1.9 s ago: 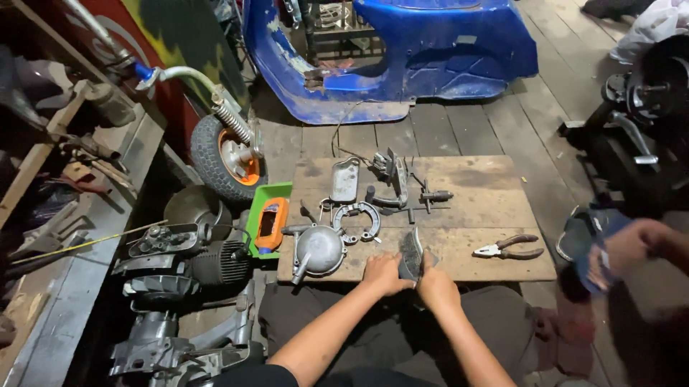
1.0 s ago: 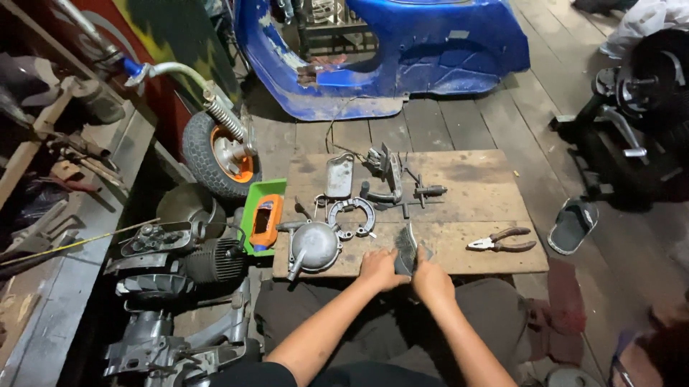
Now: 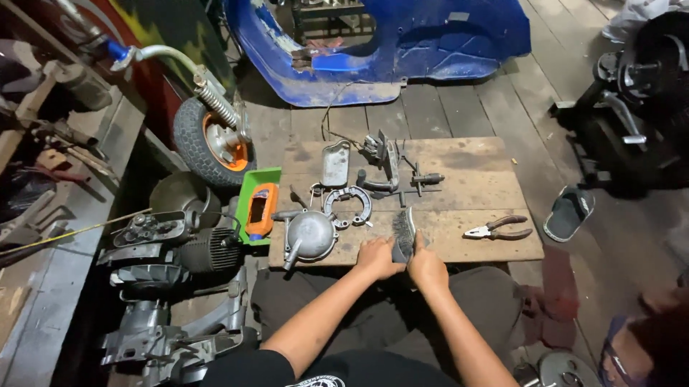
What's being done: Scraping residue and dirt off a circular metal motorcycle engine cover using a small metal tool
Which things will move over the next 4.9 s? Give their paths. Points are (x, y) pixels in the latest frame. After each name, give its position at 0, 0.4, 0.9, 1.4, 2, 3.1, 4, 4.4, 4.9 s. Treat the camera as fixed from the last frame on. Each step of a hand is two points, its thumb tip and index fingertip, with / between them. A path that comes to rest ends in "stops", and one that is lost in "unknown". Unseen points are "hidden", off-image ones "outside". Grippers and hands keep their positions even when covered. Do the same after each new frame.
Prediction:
left hand: (406, 266)/(391, 238) (404, 265)/(389, 237) (394, 251)/(386, 228) (398, 259)/(387, 227) (398, 258)/(388, 226) (397, 258)/(387, 226) (398, 258)/(387, 225) (400, 264)/(388, 224) (395, 264)/(385, 224)
right hand: (409, 261)/(421, 233) (411, 253)/(417, 237) (407, 249)/(414, 234) stops

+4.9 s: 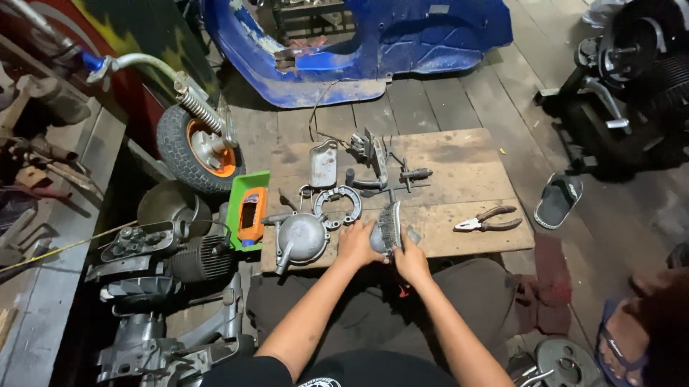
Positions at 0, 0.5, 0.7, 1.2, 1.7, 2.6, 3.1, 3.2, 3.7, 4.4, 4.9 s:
left hand: (384, 261)/(373, 221) (394, 262)/(375, 227) (393, 262)/(374, 228) (390, 261)/(374, 234) stops

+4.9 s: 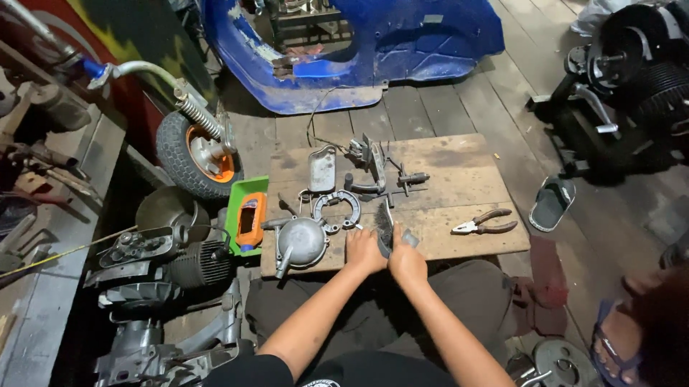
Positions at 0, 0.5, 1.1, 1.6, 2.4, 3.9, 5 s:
left hand: (386, 256)/(374, 238) (385, 253)/(375, 240) (387, 255)/(376, 237) (393, 259)/(378, 227) (371, 248)/(372, 227) stops

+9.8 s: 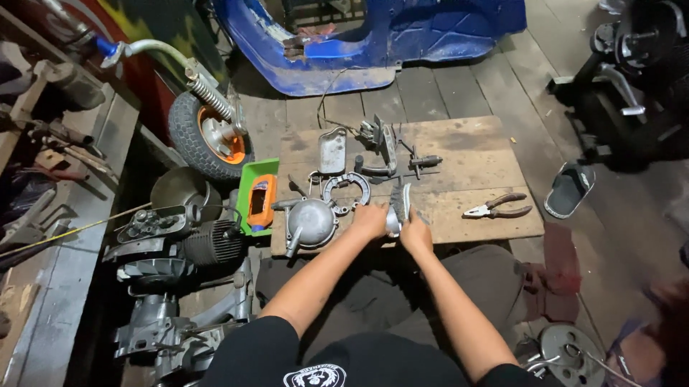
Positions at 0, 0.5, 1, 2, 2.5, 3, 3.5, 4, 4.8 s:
right hand: (405, 221)/(410, 209) (409, 227)/(414, 214) (413, 230)/(416, 223) (409, 229)/(412, 212) (403, 229)/(408, 213) (415, 231)/(413, 216) (407, 225)/(409, 210) (409, 231)/(410, 213) (410, 230)/(410, 208)

